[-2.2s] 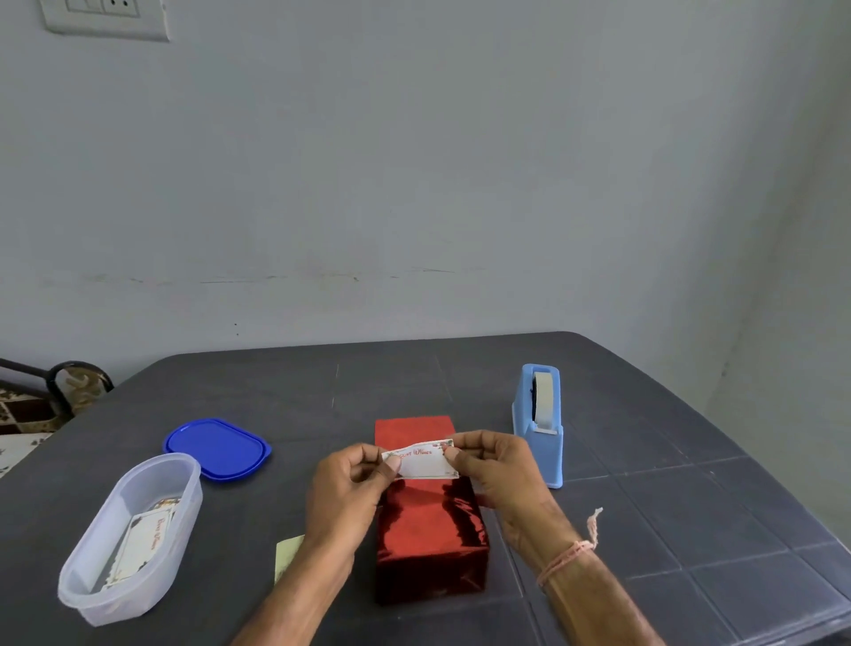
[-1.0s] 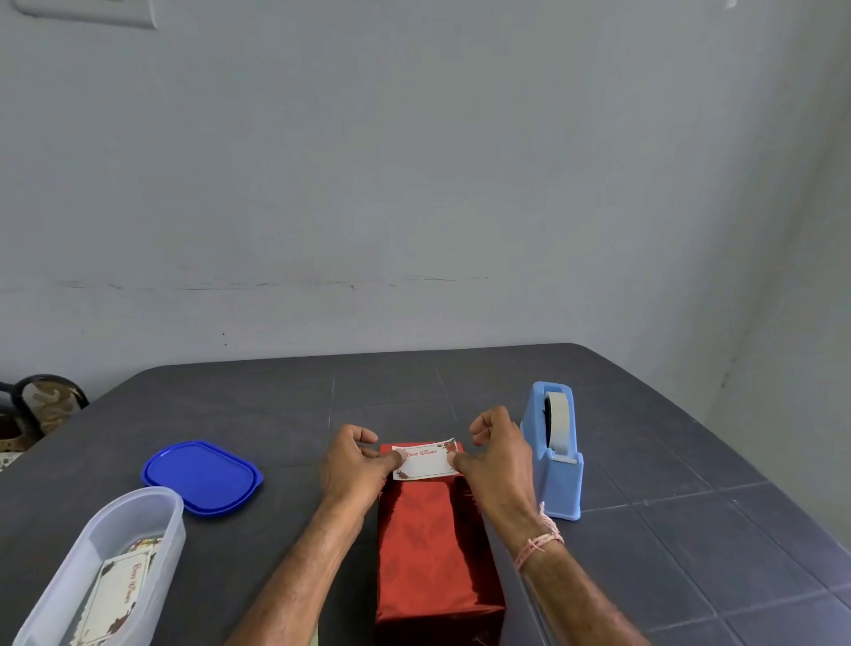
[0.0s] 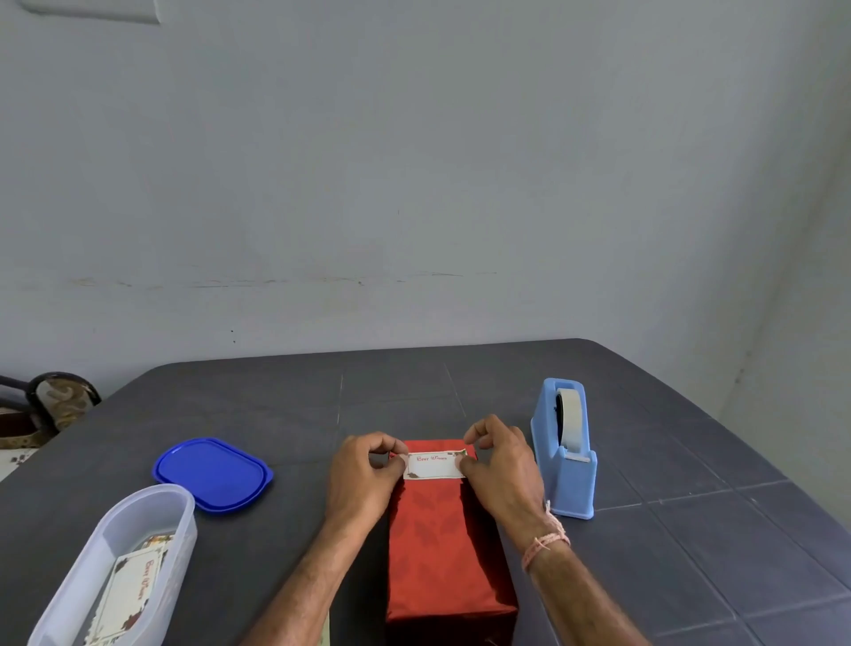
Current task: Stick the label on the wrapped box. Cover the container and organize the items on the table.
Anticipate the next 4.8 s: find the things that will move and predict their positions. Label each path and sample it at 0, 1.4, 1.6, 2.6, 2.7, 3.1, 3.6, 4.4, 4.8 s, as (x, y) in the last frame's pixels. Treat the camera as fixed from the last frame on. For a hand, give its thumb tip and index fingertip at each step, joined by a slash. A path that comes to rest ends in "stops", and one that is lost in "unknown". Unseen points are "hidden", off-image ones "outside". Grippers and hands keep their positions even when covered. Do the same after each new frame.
clear plastic container: (118, 573) (151, 577) (153, 577) (168, 543) (162, 540) (155, 561) (164, 579) (190, 641) outside
blue oval lid: (213, 474) (201, 470) (191, 470) (185, 499) (175, 486) (138, 529) (209, 546) (224, 570) (229, 564)
left hand: (402, 461)/(410, 460) (96, 572)/(78, 600) (91, 562)/(66, 602) (107, 526)/(161, 517) (104, 515)/(166, 511) (130, 504)/(203, 498) (168, 505)/(220, 504) (191, 525)/(154, 603) (179, 525)/(156, 607)
right hand: (462, 454)/(465, 435) (198, 463)/(251, 441) (204, 461)/(235, 470) (172, 516)/(177, 492) (165, 516)/(172, 475) (117, 547)/(130, 505) (183, 509)/(236, 469) (277, 430)/(277, 474) (263, 461)/(261, 498)

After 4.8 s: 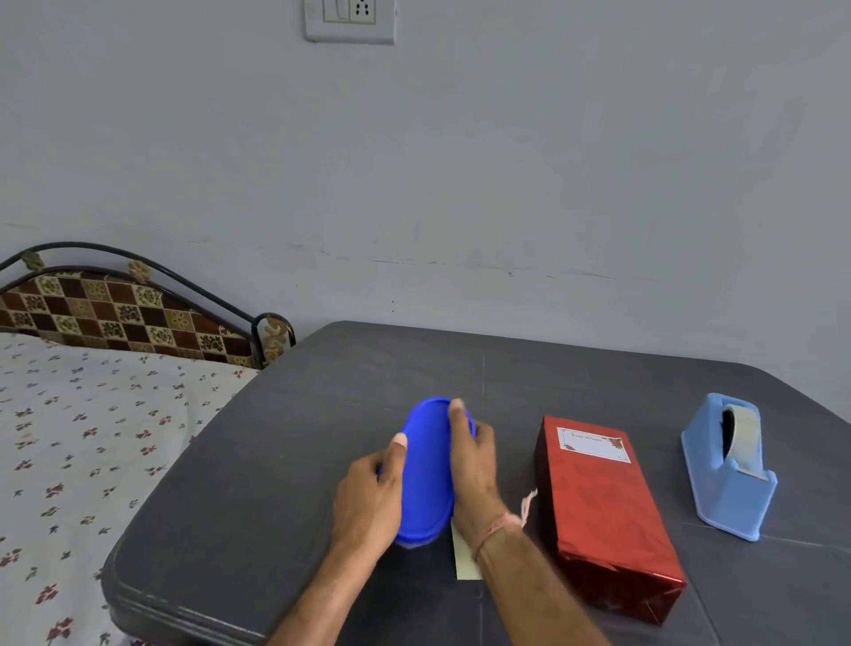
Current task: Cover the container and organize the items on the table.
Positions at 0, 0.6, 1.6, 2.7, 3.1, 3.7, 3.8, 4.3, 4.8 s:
white gift label: (593, 445) (593, 445) (530, 363) (450, 355) stops
red wrapped box: (606, 514) (606, 514) (530, 416) (440, 393) stops
clear plastic container: (416, 541) (337, 499) (356, 478) stops
blue oval lid: (431, 470) (341, 455) (358, 445) stops
blue tape dispenser: (729, 464) (729, 464) (729, 464) (720, 459) (762, 478) outside stops
yellow backing paper: (465, 553) (465, 553) (465, 553) (465, 553) (465, 553) (465, 553) (465, 553) (475, 527) (527, 452)
left hand: (399, 431)/(384, 483) (338, 445)/(331, 471) (533, 416)/(516, 407) (697, 436)/(684, 448) (782, 494)/(761, 465) outside/(818, 501) (753, 521)/(729, 480) (481, 549)/(472, 497) (532, 444)/(523, 442)
right hand: (453, 401)/(442, 432) (350, 458)/(350, 458) (551, 414)/(549, 417) (714, 481)/(802, 477) (794, 512)/(818, 500) outside outside (481, 529)/(477, 490) (541, 440)/(534, 435)

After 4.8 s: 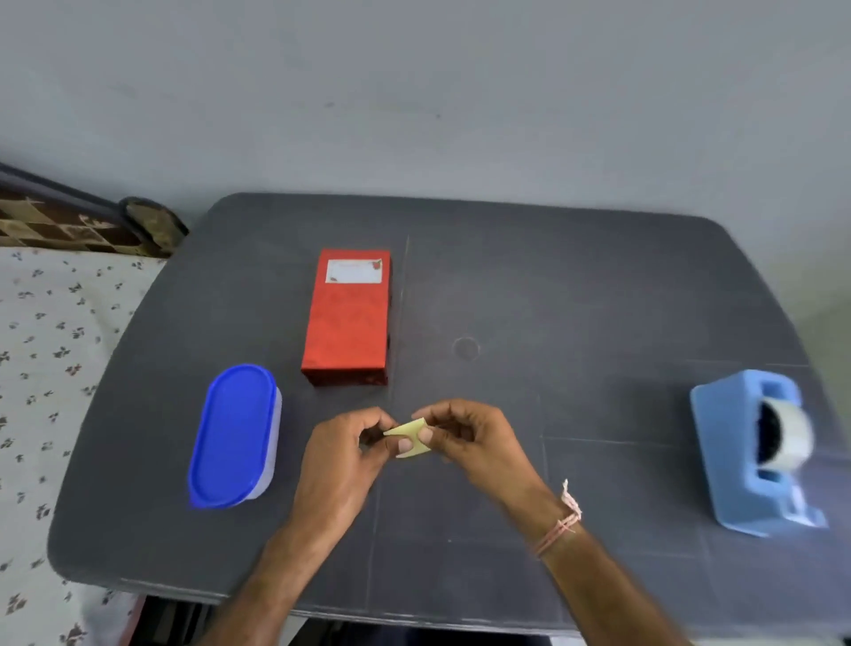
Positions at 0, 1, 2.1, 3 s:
yellow backing paper: (410, 438) outside outside (778, 350)
left hand: (411, 442)/(397, 449) outside outside (784, 348)/(759, 334)
right hand: (422, 433)/(417, 424) outside outside (772, 358)/(775, 351)

